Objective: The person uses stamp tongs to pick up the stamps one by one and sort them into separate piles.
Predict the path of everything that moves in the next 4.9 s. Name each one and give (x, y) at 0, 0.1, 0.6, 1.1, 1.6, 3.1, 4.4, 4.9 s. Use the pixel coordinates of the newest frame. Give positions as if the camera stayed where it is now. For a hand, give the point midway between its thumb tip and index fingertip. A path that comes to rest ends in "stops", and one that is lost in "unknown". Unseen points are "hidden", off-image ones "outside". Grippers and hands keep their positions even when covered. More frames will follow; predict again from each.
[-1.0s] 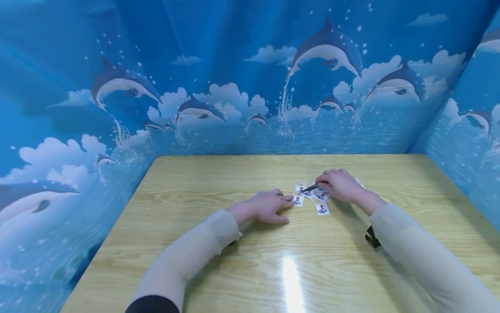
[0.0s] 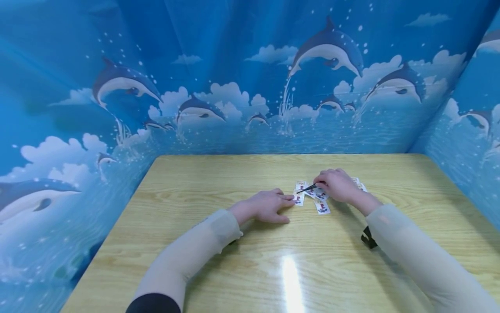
metal stamp tongs: (308, 188) (307, 187) (307, 186) (334, 178) (368, 185) (366, 182) (340, 197) (328, 194)
white illustrated stamp: (298, 199) (298, 199) (298, 197) (321, 186) (355, 194) stops
left hand: (293, 212) (293, 213) (292, 212) (300, 214) (314, 218) (316, 221) stops
right hand: (315, 185) (313, 185) (314, 182) (343, 175) (379, 183) (373, 180) (347, 196) (336, 190)

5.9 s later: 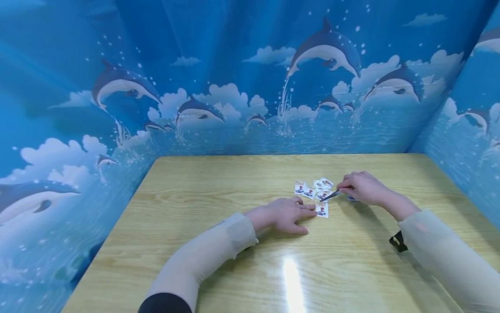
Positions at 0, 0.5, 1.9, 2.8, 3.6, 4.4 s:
metal stamp tongs: (331, 196) (348, 205) (347, 201) (394, 190) (383, 192) (387, 190)
white illustrated stamp: (322, 210) hidden (328, 205) (372, 196) (365, 199) (364, 201)
right hand: (339, 191) (353, 203) (356, 200) (403, 189) (391, 189) (396, 189)

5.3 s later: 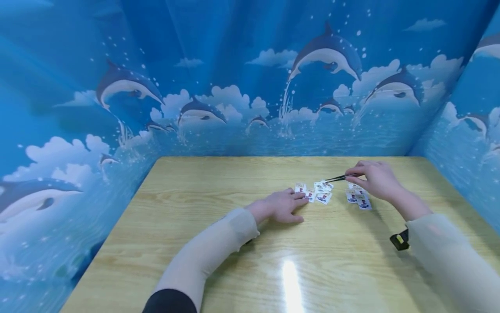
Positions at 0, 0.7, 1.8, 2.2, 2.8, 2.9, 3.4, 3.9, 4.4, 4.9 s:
metal stamp tongs: (337, 178) (325, 181) (319, 187) (319, 186) (331, 176) (334, 174) (354, 178) (371, 194) (364, 195) (363, 193)
white illustrated stamp: (310, 197) (310, 197) (310, 197) (311, 196) (319, 184) (322, 182) (340, 185) (358, 204) (353, 204) (353, 202)
left hand: (307, 209) (307, 210) (307, 210) (307, 210) (307, 210) (307, 210) (300, 204) (298, 204) unknown
right hand: (346, 177) (330, 178) (324, 183) (325, 182) (338, 173) (342, 171) (362, 175) (377, 191) (369, 192) (369, 192)

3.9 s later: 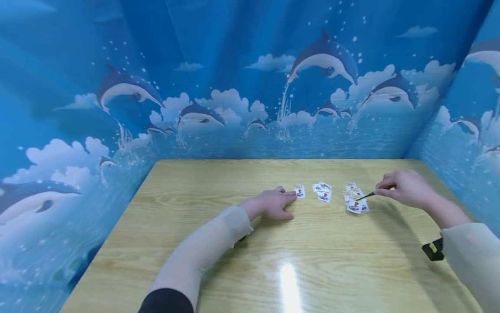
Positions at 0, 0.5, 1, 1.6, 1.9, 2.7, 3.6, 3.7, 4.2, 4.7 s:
metal stamp tongs: (368, 196) (361, 196) (360, 194) (363, 196) (365, 197) (367, 198) (367, 195) (367, 196) (359, 202) (353, 200)
right hand: (374, 192) (366, 193) (366, 193) (369, 195) (371, 196) (373, 196) (373, 196) (374, 197) (365, 203) (357, 201)

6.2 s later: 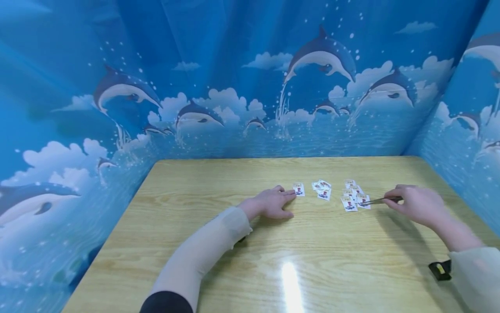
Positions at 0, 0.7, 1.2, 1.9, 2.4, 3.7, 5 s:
metal stamp tongs: (377, 201) (383, 196) (383, 191) (331, 180) (317, 185) (319, 181) (384, 206)
white illustrated stamp: (299, 190) (299, 190) (299, 190) (299, 190) (299, 190) (304, 185) (362, 207)
right hand: (384, 203) (391, 197) (390, 193) (337, 181) (323, 184) (327, 182) (394, 207)

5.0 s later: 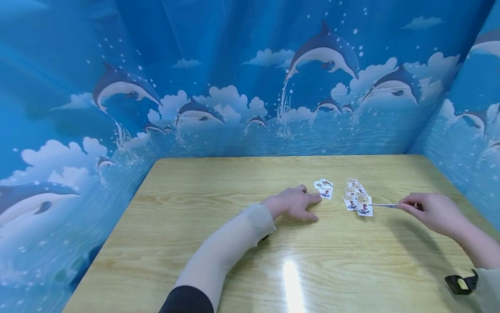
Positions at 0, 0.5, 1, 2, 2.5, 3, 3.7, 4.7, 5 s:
metal stamp tongs: (388, 205) (384, 208) (383, 208) (350, 182) (345, 183) (348, 181) (346, 184) (344, 180) (348, 179)
left hand: (321, 209) (321, 209) (321, 209) (321, 209) (320, 203) (325, 196) stops
right hand: (398, 207) (392, 210) (391, 210) (359, 185) (353, 183) (355, 183) (353, 184) (350, 180) (355, 180)

